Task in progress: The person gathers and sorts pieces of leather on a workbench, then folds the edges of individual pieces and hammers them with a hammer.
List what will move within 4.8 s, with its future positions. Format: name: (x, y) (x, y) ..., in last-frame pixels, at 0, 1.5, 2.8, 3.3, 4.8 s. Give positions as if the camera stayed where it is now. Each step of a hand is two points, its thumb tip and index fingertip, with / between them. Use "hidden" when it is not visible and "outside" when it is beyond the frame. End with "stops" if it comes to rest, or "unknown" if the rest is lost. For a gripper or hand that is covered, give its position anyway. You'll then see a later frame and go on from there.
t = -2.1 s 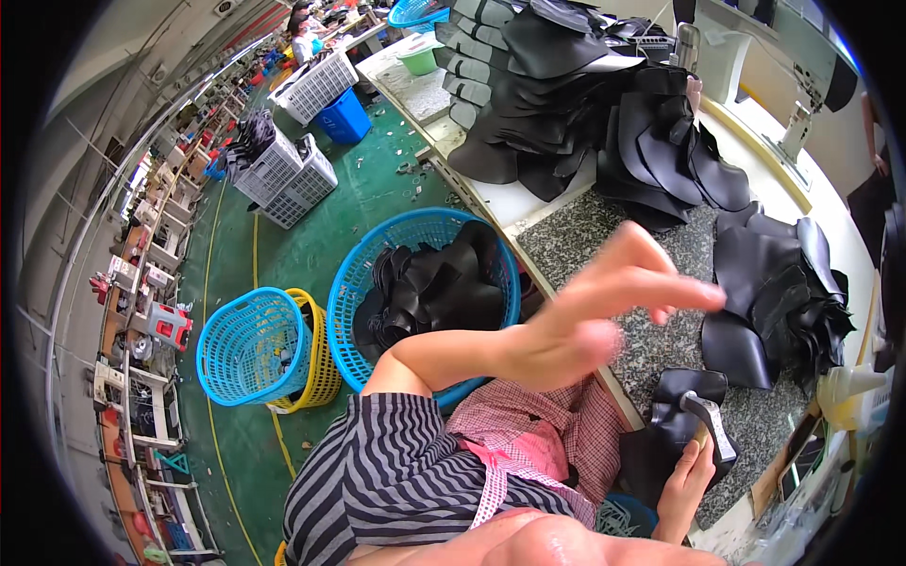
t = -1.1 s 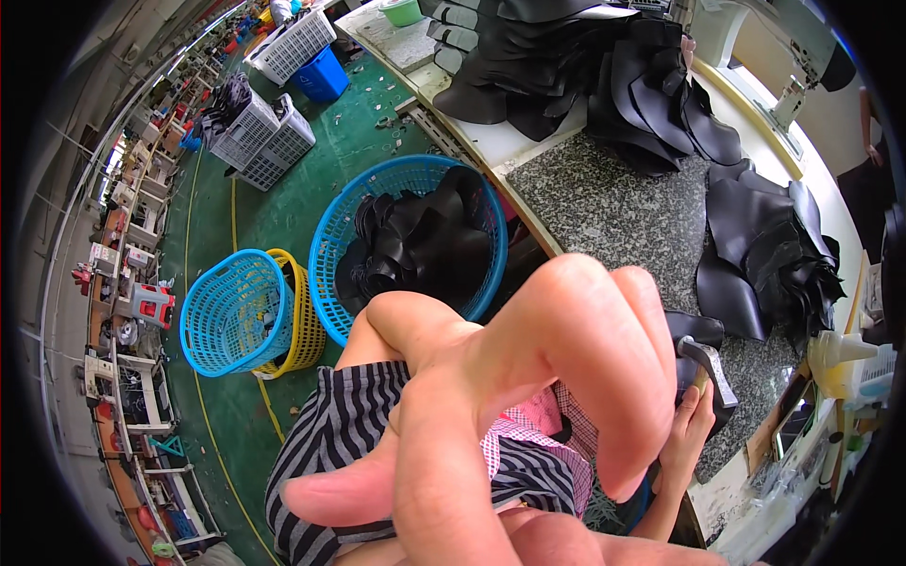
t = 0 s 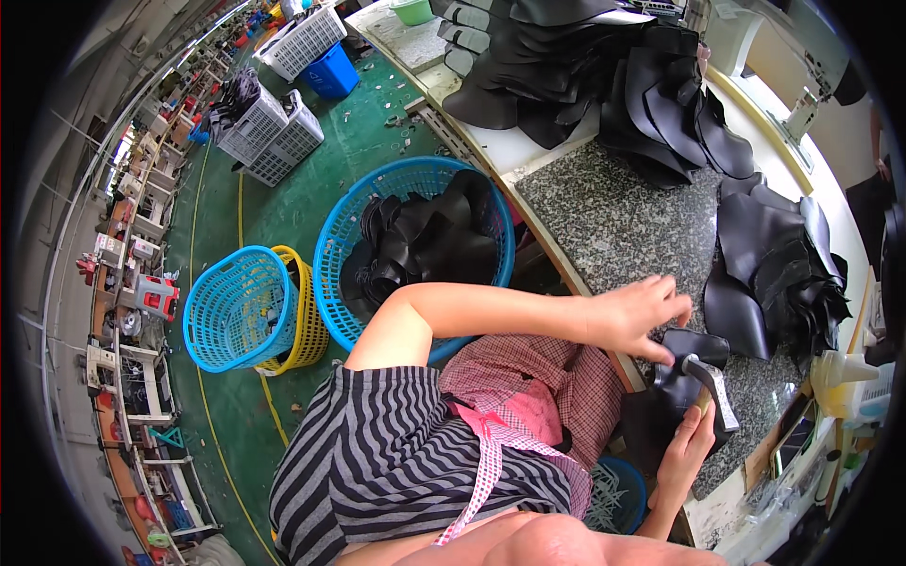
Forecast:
metal hammer with wooden handle: (706, 391) (702, 409) (692, 406) (701, 417) (679, 432)
left hand: (664, 362)/(678, 322) (660, 358)/(669, 347) (660, 350)/(672, 341) (654, 380)/(663, 365) (649, 380)/(676, 367)
right hand: (697, 405)/(694, 395) (693, 425)/(698, 420) (681, 415)/(683, 414) (690, 435)/(700, 430) (668, 449)/(675, 446)

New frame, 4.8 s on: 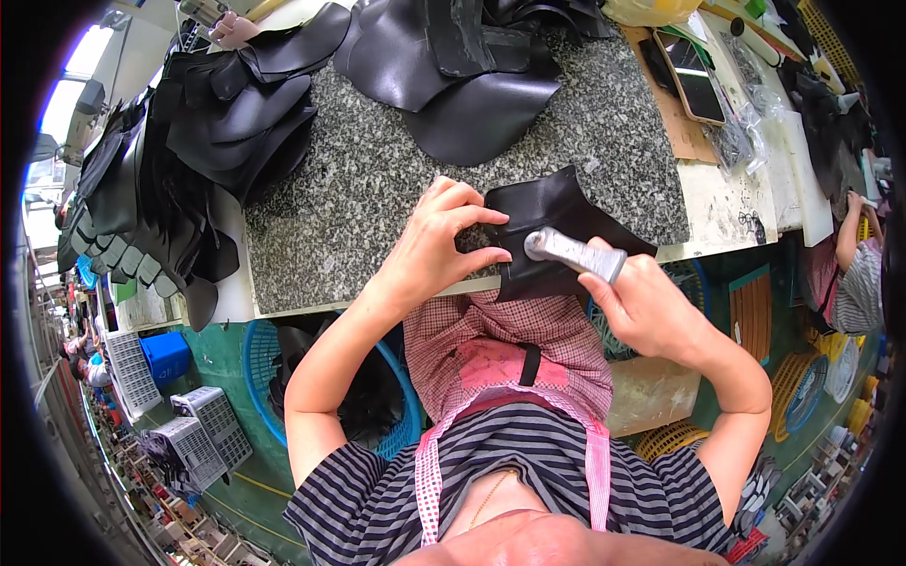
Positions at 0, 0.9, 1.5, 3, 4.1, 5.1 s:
metal hammer with wooden handle: (578, 255) (532, 243) (619, 226) (435, 300) (637, 133) (546, 45)
black leather piece: (552, 231) (549, 226) (546, 240) (386, 388) hidden hidden
black leather piece: (453, 74) (453, 74) (453, 74) (453, 74) (472, 100) (510, 262)
left hand: (502, 257)/(502, 219) (487, 249)/(502, 196) (504, 257)/(493, 198) (348, 361)/(385, 357) (415, 68)/(443, 36) (505, 238)/(484, 235)
right hand: (589, 279)/(593, 265) (557, 271)/(557, 249) (583, 248)/(594, 202) (427, 355)/(433, 342) (621, 155)/(608, 169) (555, 63)/(543, 117)

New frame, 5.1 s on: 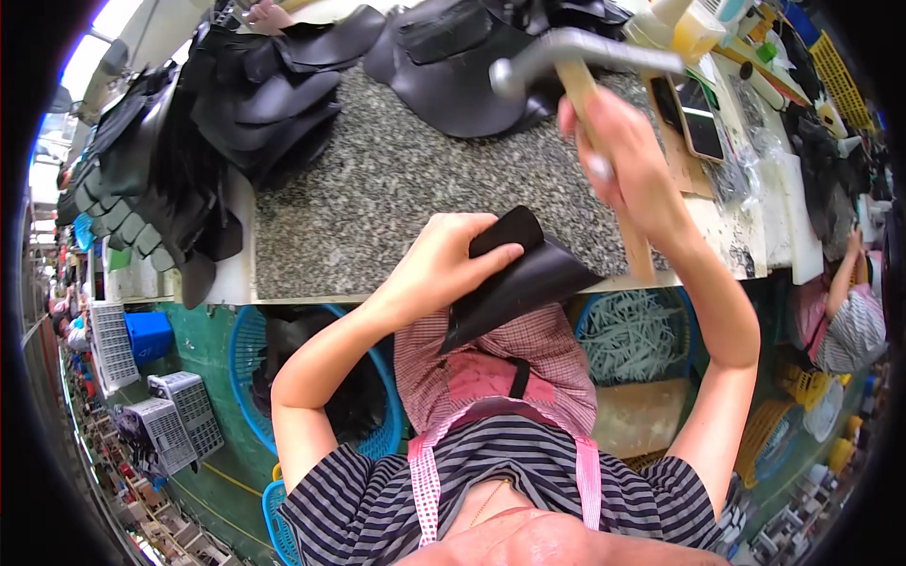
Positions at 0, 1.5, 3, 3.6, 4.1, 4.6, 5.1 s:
metal hammer with wooden handle: (580, 78) (601, 267) (561, 250) (598, 250) (589, 245) (596, 257) (610, 234)
black leather piece: (517, 276) (528, 279) (517, 280) (522, 273) (524, 269) (564, 270) (558, 264)
left hand: (518, 251)/(496, 247) (524, 243)/(518, 227) (498, 267)/(489, 249) (485, 275)/(479, 259) (491, 270)/(492, 258) (522, 265)/(524, 242) (518, 258)/(511, 235)
right hand: (586, 95)/(568, 143) (605, 283)/(604, 275) (572, 268)/(576, 254) (589, 271)/(576, 255) (600, 272)/(600, 254) (601, 286)/(574, 241) (605, 259)/(601, 245)

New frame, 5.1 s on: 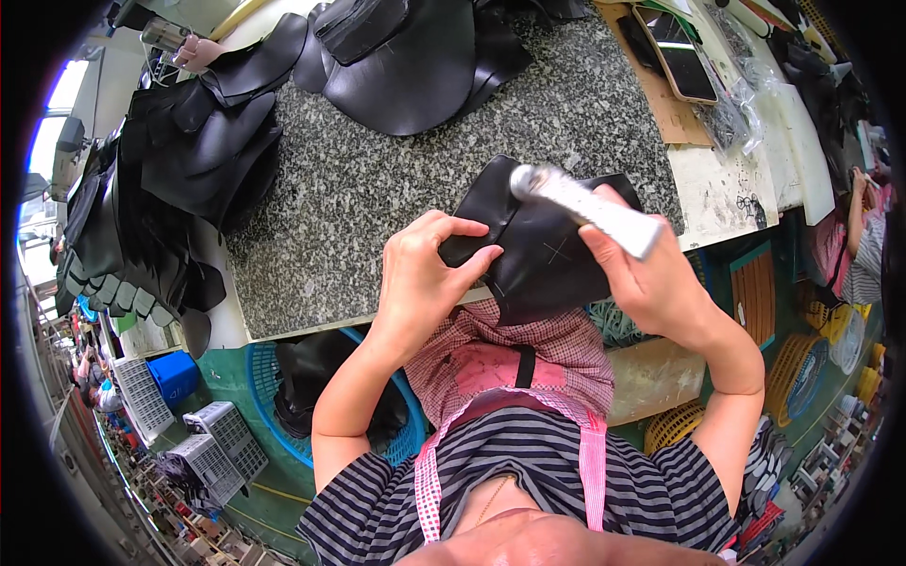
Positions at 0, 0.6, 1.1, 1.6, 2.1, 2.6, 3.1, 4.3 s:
metal hammer with wooden handle: (587, 209) (565, 227) (565, 228) (559, 221) (570, 232) (585, 223) (562, 265) (563, 238)
black leather piece: (541, 243) (537, 246) (534, 247) (534, 247) (529, 248) (528, 246) (534, 231) (515, 242)
left hand: (490, 251)/(478, 227) (474, 259)/(485, 244) (481, 255)/(475, 229) (481, 256)/(467, 231) (484, 255)/(468, 229) (484, 258)/(469, 234) (472, 251)/(468, 234) (471, 248)/(462, 217)
right hand: (585, 242)/(579, 224) (559, 248)/(556, 236) (558, 248)/(553, 235) (562, 242)/(552, 220) (562, 255)/(570, 238) (577, 257)/(566, 222) (559, 277)/(561, 267) (558, 258)/(557, 242)

